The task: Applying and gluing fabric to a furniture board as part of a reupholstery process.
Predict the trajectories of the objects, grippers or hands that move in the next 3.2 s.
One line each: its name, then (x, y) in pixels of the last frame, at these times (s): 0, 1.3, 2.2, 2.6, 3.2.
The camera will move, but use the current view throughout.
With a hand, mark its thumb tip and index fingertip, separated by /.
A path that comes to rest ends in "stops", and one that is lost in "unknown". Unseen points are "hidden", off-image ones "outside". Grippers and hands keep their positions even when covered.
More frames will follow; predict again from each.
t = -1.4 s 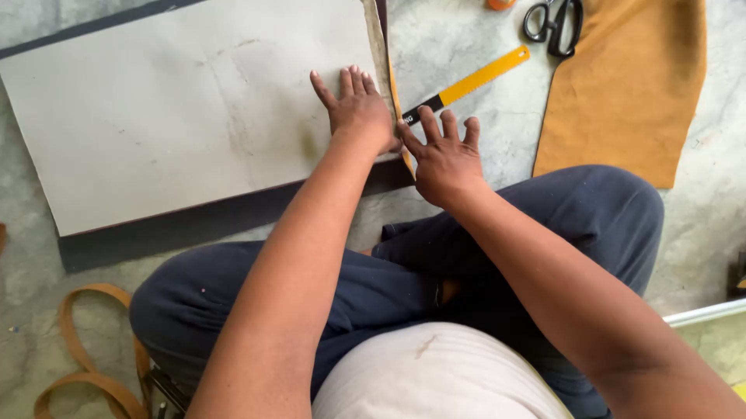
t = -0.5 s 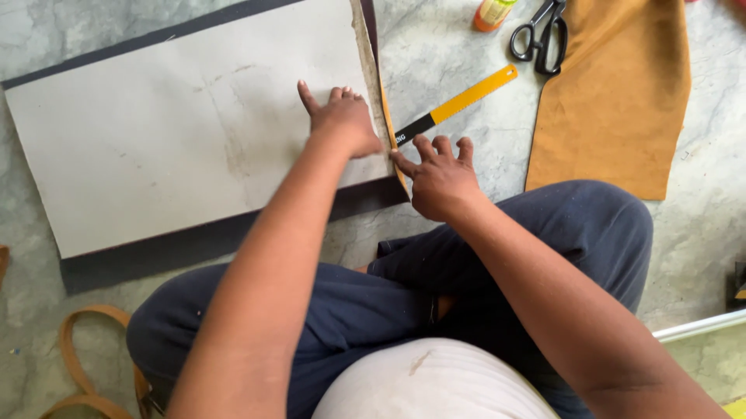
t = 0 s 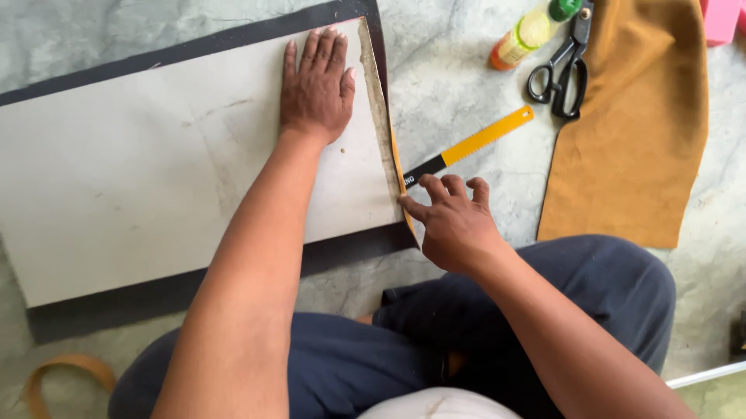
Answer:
dark grey fabric with tan reverse side: (395, 151) (398, 140) (390, 134) stops
right hand: (440, 231)/(405, 199) (383, 50)/(388, 56) (364, 47)/(369, 48) (375, 65)/(362, 57) (401, 71)/(359, 56)

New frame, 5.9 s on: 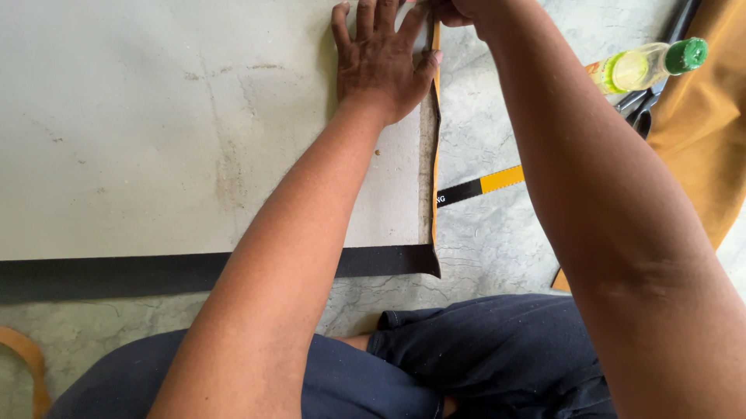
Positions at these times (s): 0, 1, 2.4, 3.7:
dark grey fabric with tan reverse side: (437, 140) (442, 136) (437, 135) (446, 123)
left hand: (437, 56)/outside (440, 50)/outside (438, 47)/outside (443, 33)/outside
right hand: outside/(450, 19) (447, 57)/outside outside/(447, 0) (451, 107)/(458, 115)

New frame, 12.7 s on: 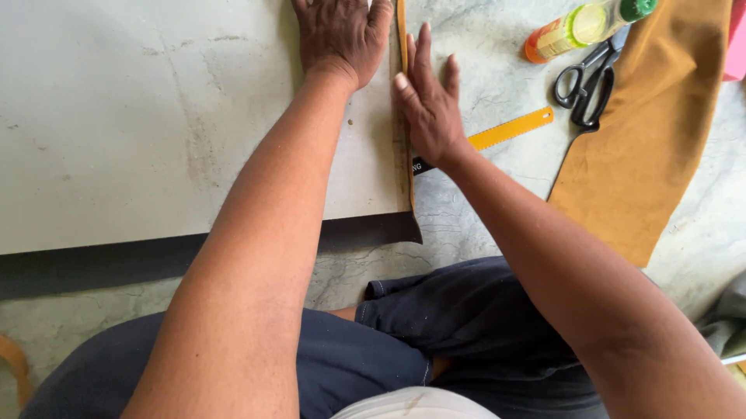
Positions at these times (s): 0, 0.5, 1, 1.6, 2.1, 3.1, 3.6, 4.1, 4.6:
dark grey fabric with tan reverse side: (406, 105) (401, 98) (396, 100) (394, 82) (394, 106) (393, 118) stops
right hand: (401, 79)/(423, 28) (390, 108)/(422, 48) (402, 104)/(427, 48) (396, 120)/(416, 78) (442, 149)/(424, 119) (387, 205)/(427, 158) (391, 224)/(428, 174) (396, 261)/(421, 180) (397, 266)/(414, 180)

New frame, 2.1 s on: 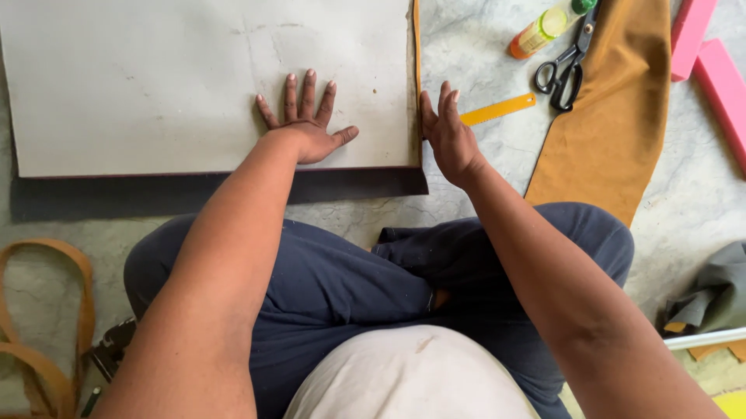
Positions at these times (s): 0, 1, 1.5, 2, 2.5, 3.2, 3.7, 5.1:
dark grey fabric with tan reverse side: (418, 68) (419, 72) (419, 72) (418, 75) (419, 72) (416, 60) hidden (271, 72)
left hand: (357, 132)/(331, 83) (362, 130)/(333, 82) (361, 128)/(333, 81) (360, 127)/(332, 80) (362, 125)/(332, 78) (362, 127)/(331, 78) (361, 126)/(333, 80) (226, 178)/(185, 147)
right hand: (456, 92)/(441, 83) (415, 138)/(444, 109) (417, 156)/(445, 122) (420, 196)/(439, 128) (421, 197)/(434, 124) (416, 56)/(437, 29) unknown

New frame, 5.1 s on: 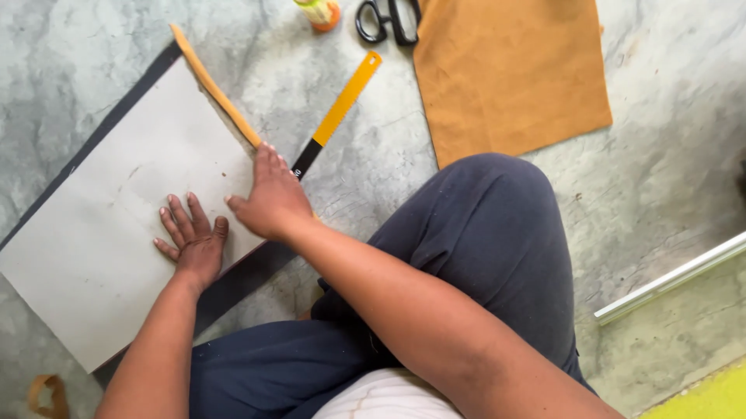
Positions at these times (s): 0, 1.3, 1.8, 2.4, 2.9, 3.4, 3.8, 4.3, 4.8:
dark grey fabric with tan reverse side: (245, 128) (302, 112) (383, 117) (384, 109) (383, 108) (384, 107) (385, 107) (382, 99) (383, 100)
left hand: (227, 221)/(190, 196) (263, 196)/(228, 165) (325, 187)/(292, 142) (332, 182)/(296, 134) (334, 182)/(297, 134) (336, 182)/(299, 134) (333, 175)/(299, 129) stops
right hand: (228, 197)/(268, 142) (288, 123)/(329, 78) (359, 106)/(378, 63) (358, 111)/(389, 65) (353, 115)/(383, 63) (355, 114)/(385, 62) (353, 119)/(383, 69) (354, 131)/(386, 83) (358, 160)/(394, 112)

